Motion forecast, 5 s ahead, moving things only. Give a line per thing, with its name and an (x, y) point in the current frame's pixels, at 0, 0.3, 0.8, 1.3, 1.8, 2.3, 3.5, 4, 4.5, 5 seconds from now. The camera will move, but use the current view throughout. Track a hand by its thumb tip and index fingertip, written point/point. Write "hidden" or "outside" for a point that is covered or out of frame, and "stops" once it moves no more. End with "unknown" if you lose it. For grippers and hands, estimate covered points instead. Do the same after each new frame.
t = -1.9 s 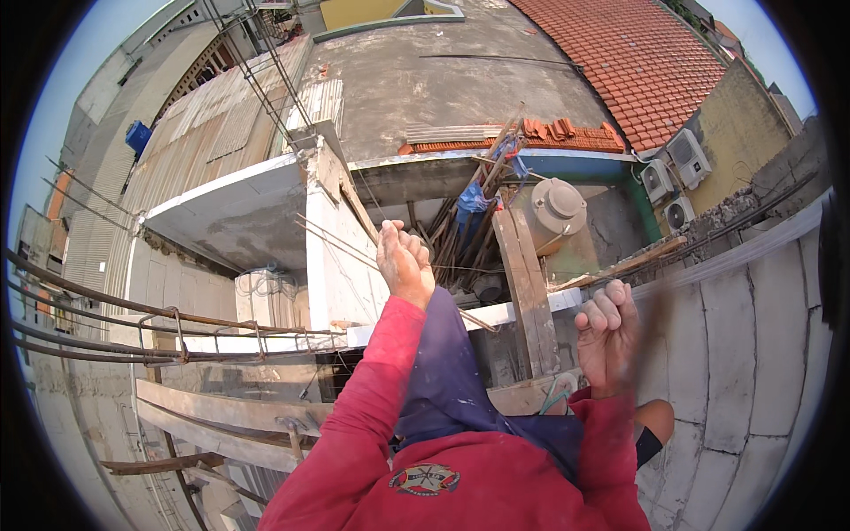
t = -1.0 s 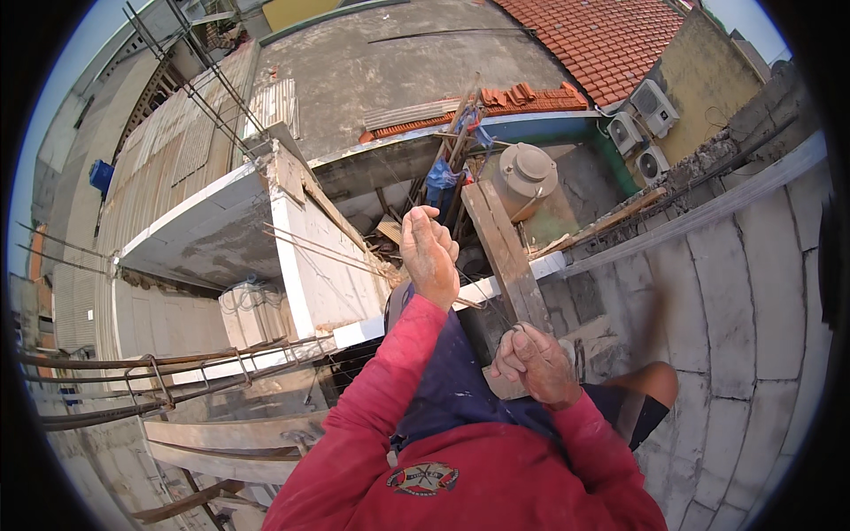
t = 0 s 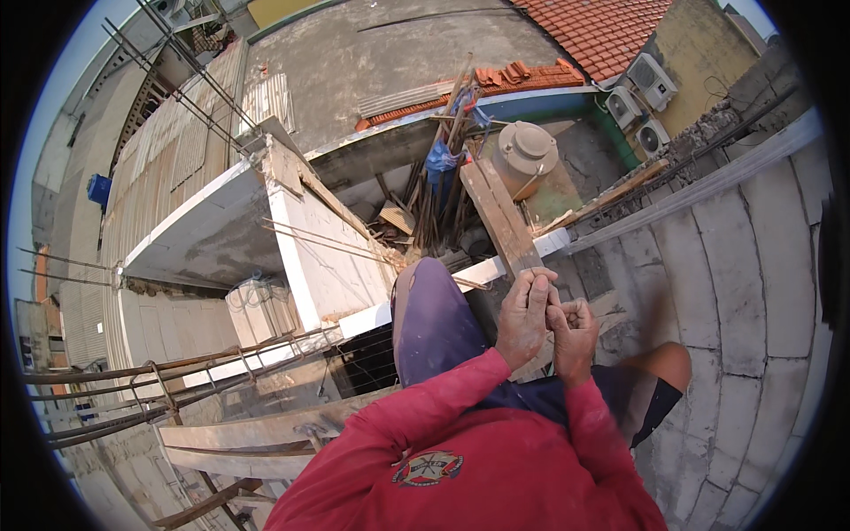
thin tie wire: (555, 300) (565, 294) (637, 284) (658, 263) (612, 251) (608, 229) (614, 226) (616, 216) stops
left hand: (542, 279)/(551, 278) (559, 283)/(569, 282) (651, 257)/(646, 261) (652, 265)/(646, 262) (609, 261)/(602, 259) (600, 248)/(597, 237) (618, 232)/(613, 226) (620, 213)/(616, 214) (626, 218)/(620, 218) (620, 217)/(613, 211)
right hand: (547, 308)/(552, 302) (552, 310)/(553, 287) (621, 308)/(629, 282) (664, 275)/(664, 263) (616, 256)/(615, 245) (614, 235)/(612, 224) (618, 223)/(615, 223) (619, 219)/(615, 216) (622, 224)/(625, 220) (622, 223)/(618, 224)

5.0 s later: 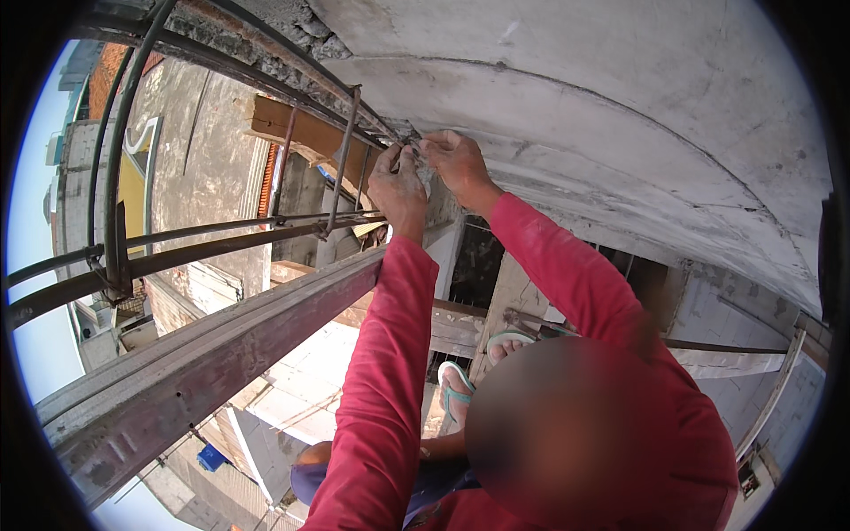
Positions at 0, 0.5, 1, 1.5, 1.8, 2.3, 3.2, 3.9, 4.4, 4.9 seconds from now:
left hand: (407, 149)/(397, 148) (406, 149)/(399, 149) (428, 169)/(398, 145) (347, 79)/(338, 82) (316, 61)/(313, 65) (299, 63)/(292, 58) (231, 28)/(271, 14) (263, 31)/(302, 42) (260, 36)/(291, 47) (224, 26)/(276, 18)
right hand: (422, 146)/(424, 147) (416, 153)/(418, 142) (423, 142)/(423, 144) (415, 154)/(414, 137) (414, 146)/(410, 133) (414, 152)/(412, 140) (418, 157)/(417, 149) (493, 230)/(503, 209) (485, 261)/(489, 244) (538, 320)/(537, 308)

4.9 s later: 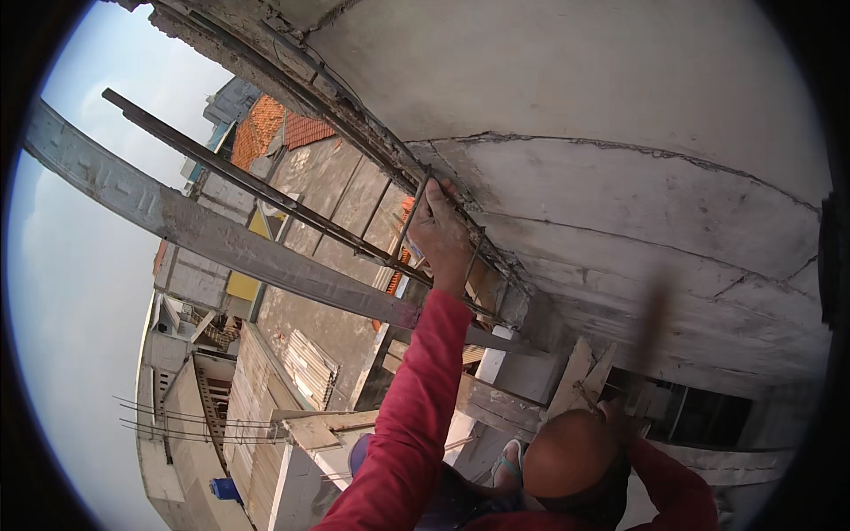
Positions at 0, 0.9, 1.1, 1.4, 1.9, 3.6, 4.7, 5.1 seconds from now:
left hand: (431, 186)/(450, 185) (428, 176)/(443, 176) (429, 176)/(441, 174) (426, 176)/(440, 173) (433, 183)/(437, 173) (433, 189)/(425, 178) (426, 177)/(427, 177) (436, 182)/(434, 183)
right hand: (592, 418)/(594, 409) (544, 302)/(540, 289) (548, 299)/(543, 286) (547, 296)/(541, 284) (540, 304)/(542, 288) (545, 301)/(543, 283) (548, 296)/(548, 284) (544, 298)/(548, 313)

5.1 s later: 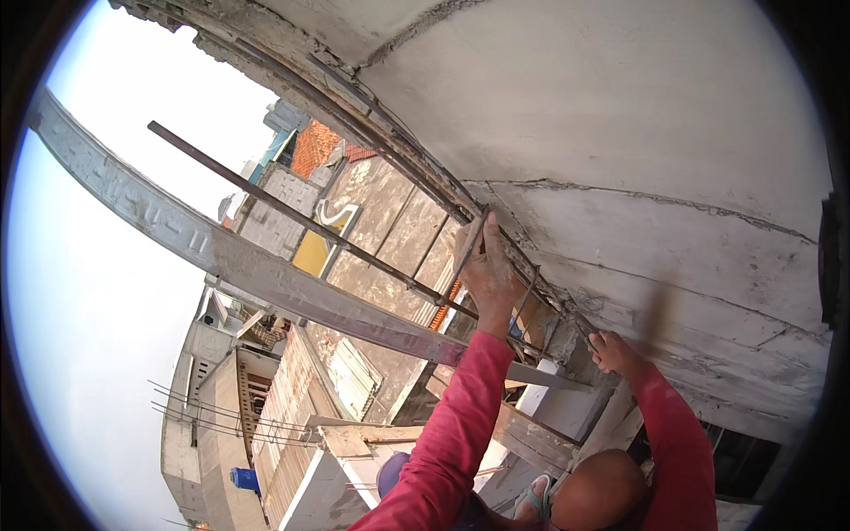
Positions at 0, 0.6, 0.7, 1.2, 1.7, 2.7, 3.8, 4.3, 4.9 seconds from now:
metal pincers with green handles: (587, 329) (591, 332) (591, 332) (595, 334) (597, 334) (592, 341) (590, 347) (603, 392) (616, 429)
left hand: (492, 219)/(489, 218) (500, 226)/(491, 222) (495, 225)/(489, 222) (485, 213)/(489, 210) (487, 212)/(489, 204) (487, 208)/(489, 202) (547, 309)/(525, 290) (597, 378)/(600, 385) (571, 415)/(565, 420)
right hand: (592, 336)/(595, 351) (591, 354)/(602, 331) (596, 340)/(606, 319) (587, 350)/(597, 347) (596, 329)/(602, 332) (583, 349)/(593, 349) (593, 337)/(589, 355) (605, 393)/(602, 401) (622, 443)/(623, 425)

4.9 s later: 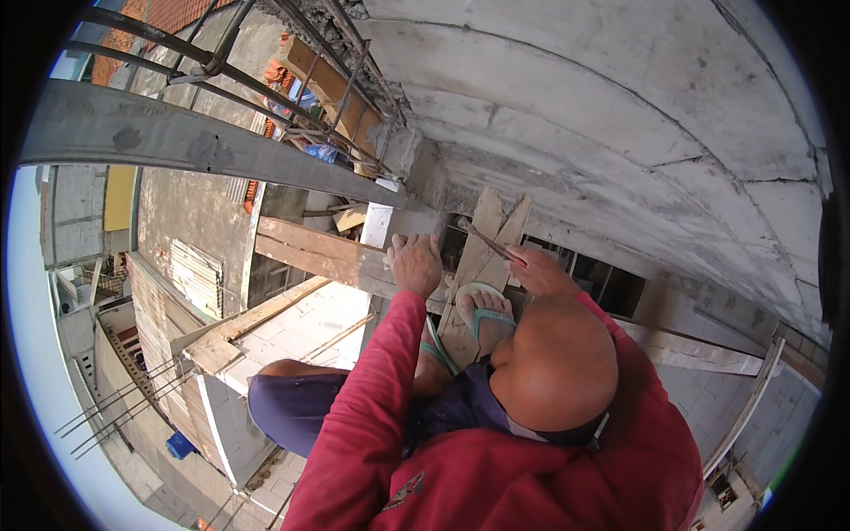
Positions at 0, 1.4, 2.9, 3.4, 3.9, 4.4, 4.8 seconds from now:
thin tie wire: hidden (427, 117) (378, 43) (380, 42) (386, 38) stops
left hand: (434, 237)/(427, 245) (399, 111)/(438, 108) (368, 60)/(344, 39) (369, 55)/(345, 37) (365, 51)/(366, 42) (383, 66)/(379, 63) (380, 66)/(377, 65)
right hand: (505, 263)/(499, 243) (402, 61)/(407, 78) (398, 43)/(396, 33) (397, 39)/(392, 29) (399, 36)/(393, 32) (396, 31)/(390, 36) (403, 40)/(392, 27)

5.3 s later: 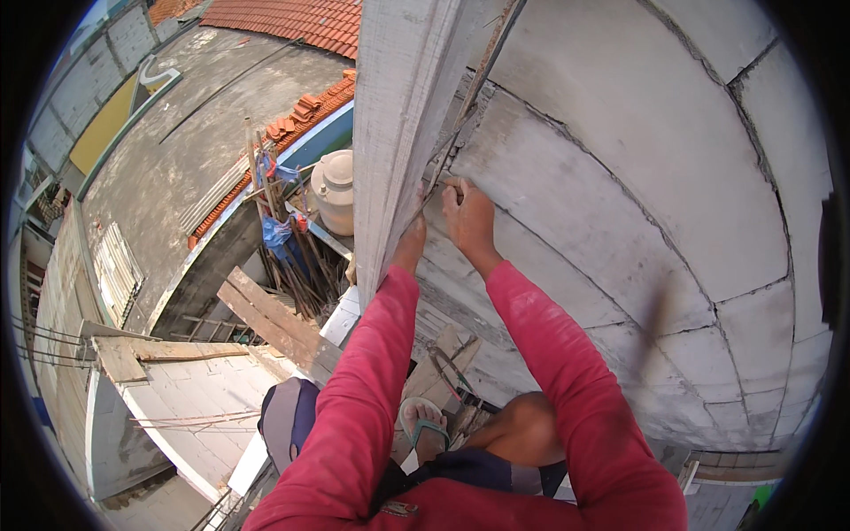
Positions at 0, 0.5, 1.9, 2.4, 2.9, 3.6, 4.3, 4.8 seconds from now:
metal pincers with green handles: (449, 373) (449, 373) (449, 373) (448, 371) (448, 370) (487, 338) (491, 259) (493, 234)
thin tie wire: (441, 185) (435, 198) (431, 213) (413, 214) hidden hidden (443, 218) hidden
left hand: (418, 189)/(411, 186) (430, 219)/(425, 206) (427, 215)/(440, 222) (414, 154)/(393, 135) (402, 143)/(395, 132) (385, 136)/(376, 121) (416, 166)/(421, 159) (442, 173)/(434, 169)
right hand: (450, 189)/(449, 186) (443, 205)/(443, 195) (427, 213)/(435, 204) (401, 227)/(407, 223) (429, 387)/(438, 377) (455, 343)/(459, 338) (460, 288)/(462, 270) (444, 258)/(447, 237)

